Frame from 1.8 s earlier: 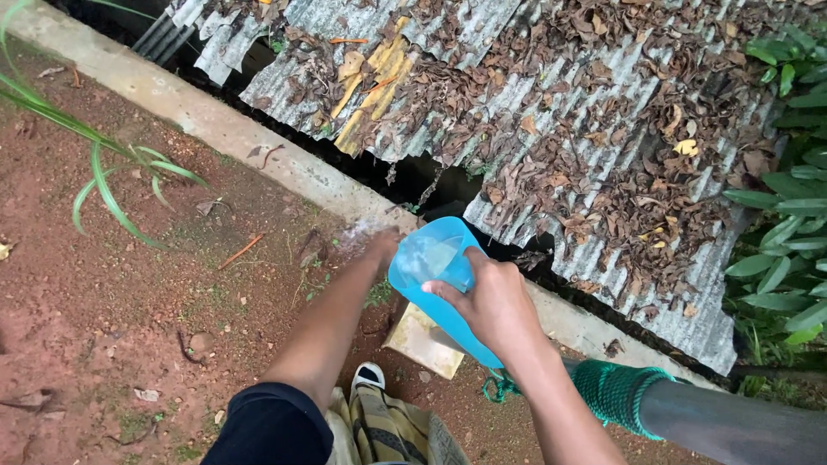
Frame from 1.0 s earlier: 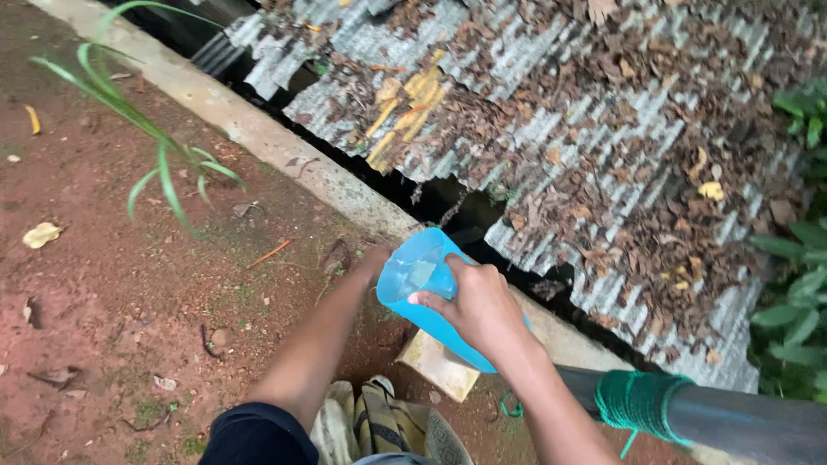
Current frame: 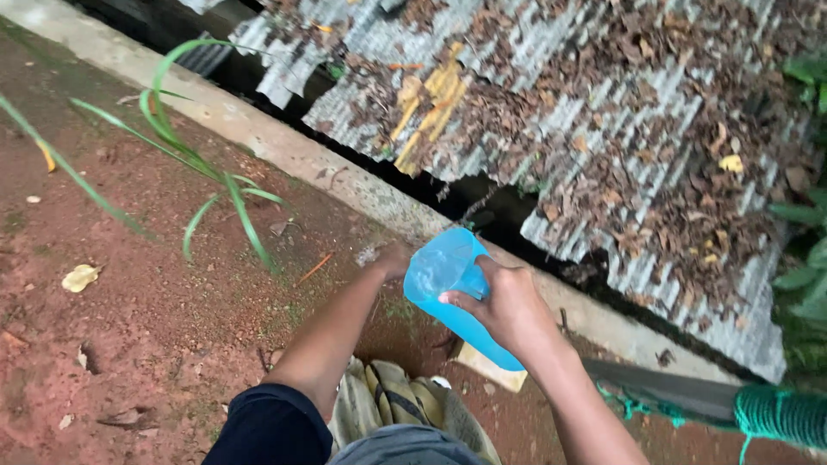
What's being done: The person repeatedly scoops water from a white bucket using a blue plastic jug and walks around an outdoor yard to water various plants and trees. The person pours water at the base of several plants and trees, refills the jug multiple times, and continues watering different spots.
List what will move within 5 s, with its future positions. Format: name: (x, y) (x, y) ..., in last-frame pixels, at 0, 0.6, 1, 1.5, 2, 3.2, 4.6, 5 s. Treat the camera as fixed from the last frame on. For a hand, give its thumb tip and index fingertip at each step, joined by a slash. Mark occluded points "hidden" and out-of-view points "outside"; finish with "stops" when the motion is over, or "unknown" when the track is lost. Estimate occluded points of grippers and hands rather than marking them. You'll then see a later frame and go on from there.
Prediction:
blue plastic jug: (465, 297) (411, 290) (307, 235) (270, 138) (266, 26) outside outside outside
left hand: (417, 263)/(409, 273) (388, 246)/(388, 251) (296, 202)/(297, 207) (253, 131)/(256, 134) (250, 91)/(253, 105) (237, 101)/(247, 118) (28, 106)/(28, 107) outside
right hand: (447, 299)/(476, 273) (379, 299)/(410, 261) (261, 248)/(293, 197) (210, 147)/(231, 92) (221, 58)/(227, 12) (216, 30)/outside outside outside

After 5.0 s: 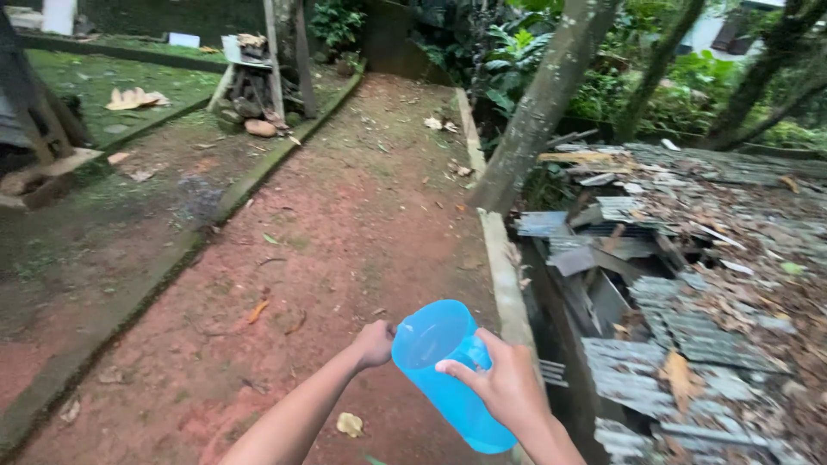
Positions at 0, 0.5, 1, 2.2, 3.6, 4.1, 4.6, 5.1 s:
blue plastic jug: (456, 373) (338, 272) (296, 182) (237, 102) (214, 83) stops
left hand: (399, 345)/(389, 346) (316, 277)/(312, 277) (274, 202)/(269, 202) (224, 147)/(220, 150) (216, 161)/(219, 162) (222, 166)/(223, 169) (215, 155)/(215, 166) (212, 155)/(213, 164)
right hand: (439, 365)/(469, 363) (325, 270)/(344, 262) (288, 183)/(308, 177) (226, 109)/(241, 104) (199, 92)/(209, 85) stops

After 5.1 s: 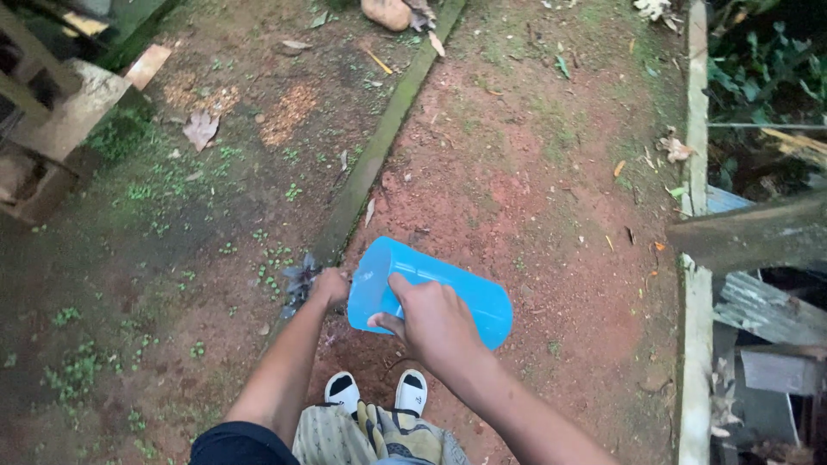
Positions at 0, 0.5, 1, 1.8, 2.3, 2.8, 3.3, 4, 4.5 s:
blue plastic jug: (428, 294) (514, 325) (681, 386) outside outside outside outside outside outside
left hand: (348, 280)/(345, 288) (462, 271)/(459, 268) (642, 314)/(622, 331) (765, 340)/(773, 350) outside outside outside outside outside
right hand: (380, 321)/(402, 303) (502, 324)/(530, 311) (685, 397)/(705, 408) outside outside outside outside outside outside

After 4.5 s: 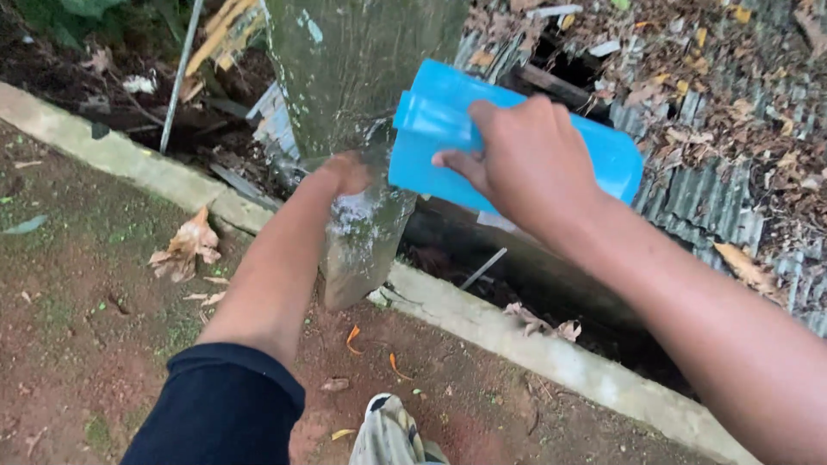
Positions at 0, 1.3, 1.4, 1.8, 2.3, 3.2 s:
blue plastic jug: (509, 147) (508, 181) (561, 209) outside outside outside
left hand: (365, 187)/(364, 172) (392, 218)/(384, 207) (439, 227)/(434, 218) outside/(785, 394) outside outside
right hand: (451, 158)/(487, 144) (484, 216)/(490, 207) (532, 235)/(547, 223) outside outside unknown

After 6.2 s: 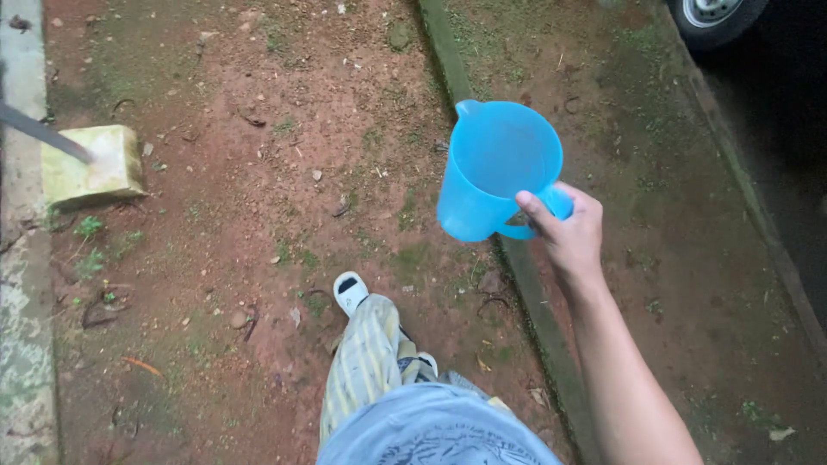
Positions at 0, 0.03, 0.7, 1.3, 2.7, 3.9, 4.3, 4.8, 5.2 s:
blue plastic jug: (498, 171) (489, 158) outside outside outside outside outside outside outside
right hand: (514, 195)/(536, 221) (510, 184)/(531, 210) outside outside outside outside outside outside outside

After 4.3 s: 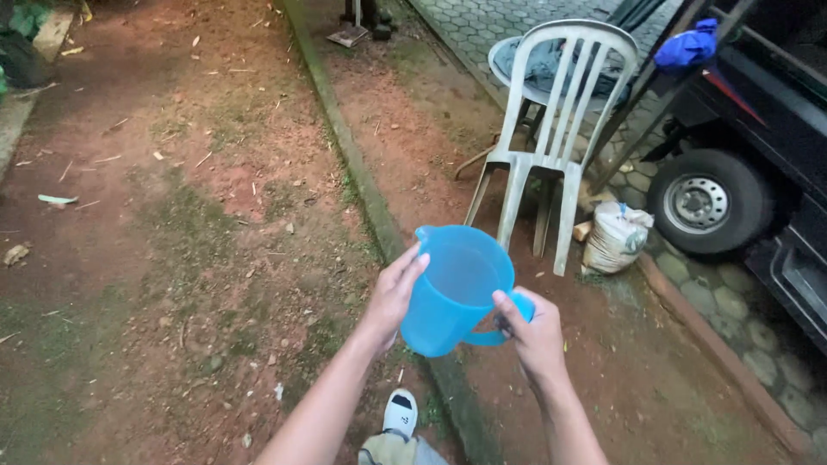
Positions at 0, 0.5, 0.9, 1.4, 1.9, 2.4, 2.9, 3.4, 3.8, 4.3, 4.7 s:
blue plastic jug: (455, 289) (461, 155) (432, 102) (420, 34) outside outside outside outside outside outside outside
left hand: (425, 260)/(424, 243) (437, 138)/(435, 133) (410, 95)/(414, 87) (401, 21)/(406, 17) outside outside outside outside outside outside outside
right hand: (497, 294)/(504, 324) (489, 153)/(500, 173) (451, 107)/(455, 121) (436, 42)/(447, 52) outside/(466, 1) outside outside outside outside outside outside

